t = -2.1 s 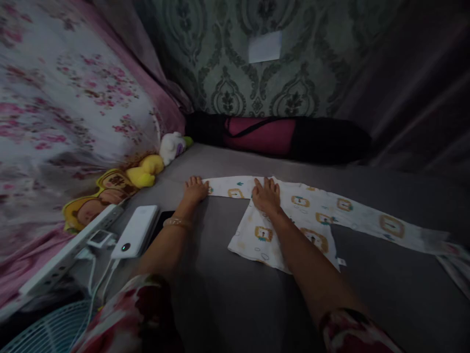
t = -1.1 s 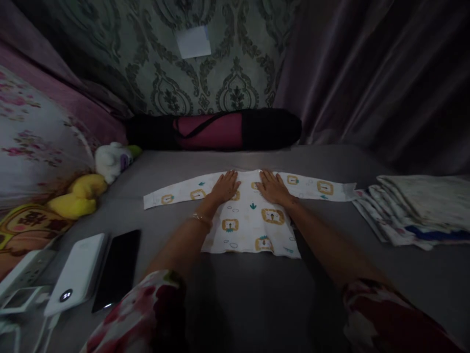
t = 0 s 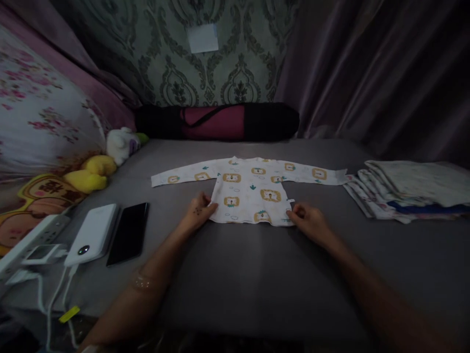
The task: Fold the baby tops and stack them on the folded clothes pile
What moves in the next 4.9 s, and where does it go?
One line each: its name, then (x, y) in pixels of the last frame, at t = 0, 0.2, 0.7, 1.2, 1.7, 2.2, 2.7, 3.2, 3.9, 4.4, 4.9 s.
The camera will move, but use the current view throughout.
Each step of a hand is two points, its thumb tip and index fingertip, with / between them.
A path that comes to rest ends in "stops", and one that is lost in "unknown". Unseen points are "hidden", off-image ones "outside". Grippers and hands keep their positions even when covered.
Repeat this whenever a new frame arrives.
left hand: (218, 204)/(211, 202) (218, 201)/(214, 194) (209, 208)/(210, 206) (243, 194)/(250, 184) (264, 190)/(265, 189) (279, 193)/(279, 184) (287, 196)/(280, 183) (323, 233)/(307, 209) (222, 175)/(225, 174) (207, 174)/(209, 176) (202, 168)/(208, 169)
right hand: (288, 211)/(291, 216) (290, 212)/(286, 208) (291, 217)/(284, 215) (259, 190)/(256, 180) (279, 194)/(272, 194) (290, 182)/(285, 179) (293, 174)/(289, 173) (292, 175)/(288, 174) (264, 189)/(268, 178) (224, 179)/(223, 174) (213, 188)/(218, 176)

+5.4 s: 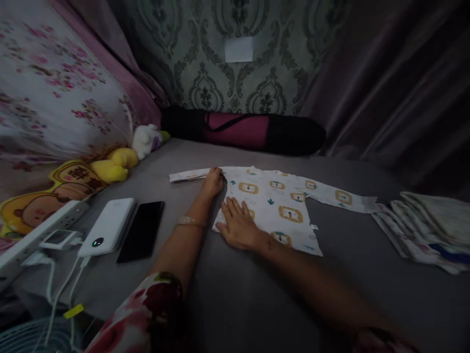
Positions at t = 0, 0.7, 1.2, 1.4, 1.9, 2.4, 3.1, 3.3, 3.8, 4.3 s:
left hand: (219, 177)/(224, 173) (260, 206)/(259, 193) (253, 229)/(253, 206) (241, 235)/(245, 215) (244, 212)/(246, 202) (239, 215)/(242, 204) (244, 219)/(244, 206) (243, 219)/(243, 207) (245, 219)/(245, 206) (285, 189)/(284, 190)
right hand: (216, 224)/(222, 204) (282, 201)/(283, 191) (288, 245)/(280, 223) (300, 269)/(285, 245) (259, 200)/(262, 188) (249, 247)/(243, 225) (352, 187)/(340, 189) (374, 191)/(370, 191) (364, 201)/(366, 200) (366, 193)/(362, 192)

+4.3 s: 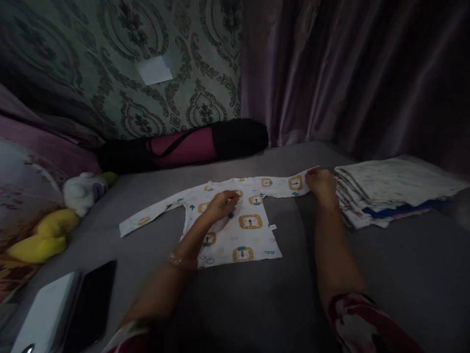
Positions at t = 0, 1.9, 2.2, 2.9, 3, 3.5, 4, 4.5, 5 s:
left hand: (237, 199)/(239, 198) (219, 183)/(218, 185) unknown
right hand: (309, 176)/(308, 175) (230, 169)/(226, 163) (208, 189)/(204, 184) (237, 185)/(243, 177) (234, 186)/(242, 177) (237, 185)/(247, 176) (232, 186)/(242, 177) (224, 190)/(232, 180) (202, 201)/(206, 190)

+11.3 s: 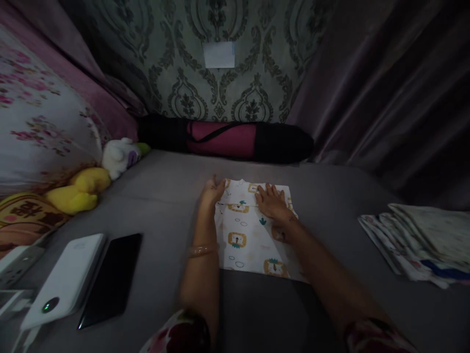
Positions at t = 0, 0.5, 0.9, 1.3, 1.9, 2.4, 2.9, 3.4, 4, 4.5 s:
right hand: (257, 193)/(260, 186) (253, 191)/(259, 182) (235, 191)/(240, 182) (221, 189)/(224, 180) (241, 190)/(246, 180) (263, 191)/(271, 183) (273, 195)/(280, 187) (272, 215)/(274, 200) (290, 290)/(274, 272) (310, 284)/(297, 282)

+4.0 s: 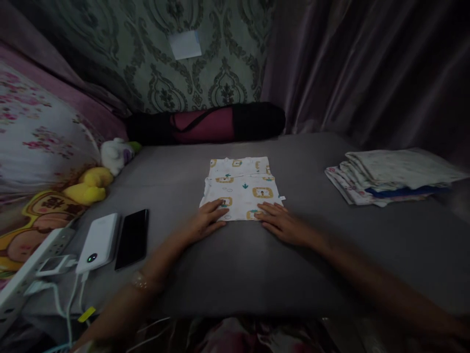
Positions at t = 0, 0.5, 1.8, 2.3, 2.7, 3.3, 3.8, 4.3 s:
white baby top with lion print: (242, 186) (242, 186) (243, 189) (240, 183) (242, 179) (242, 175) stops
left hand: (223, 222)/(229, 210) (217, 217)/(217, 220) (191, 224)/(209, 214) (204, 187)/(204, 188) (205, 170)/(208, 171) (209, 165)/(210, 162) (210, 165)/(208, 165) (227, 167)/(226, 161)
right hand: (265, 224)/(254, 216) (281, 219)/(273, 221) (297, 218)/(280, 212) (283, 183)/(279, 182) (276, 164)/(274, 164) (271, 159)/(271, 158) (270, 160)/(272, 162) (251, 163)/(252, 155)

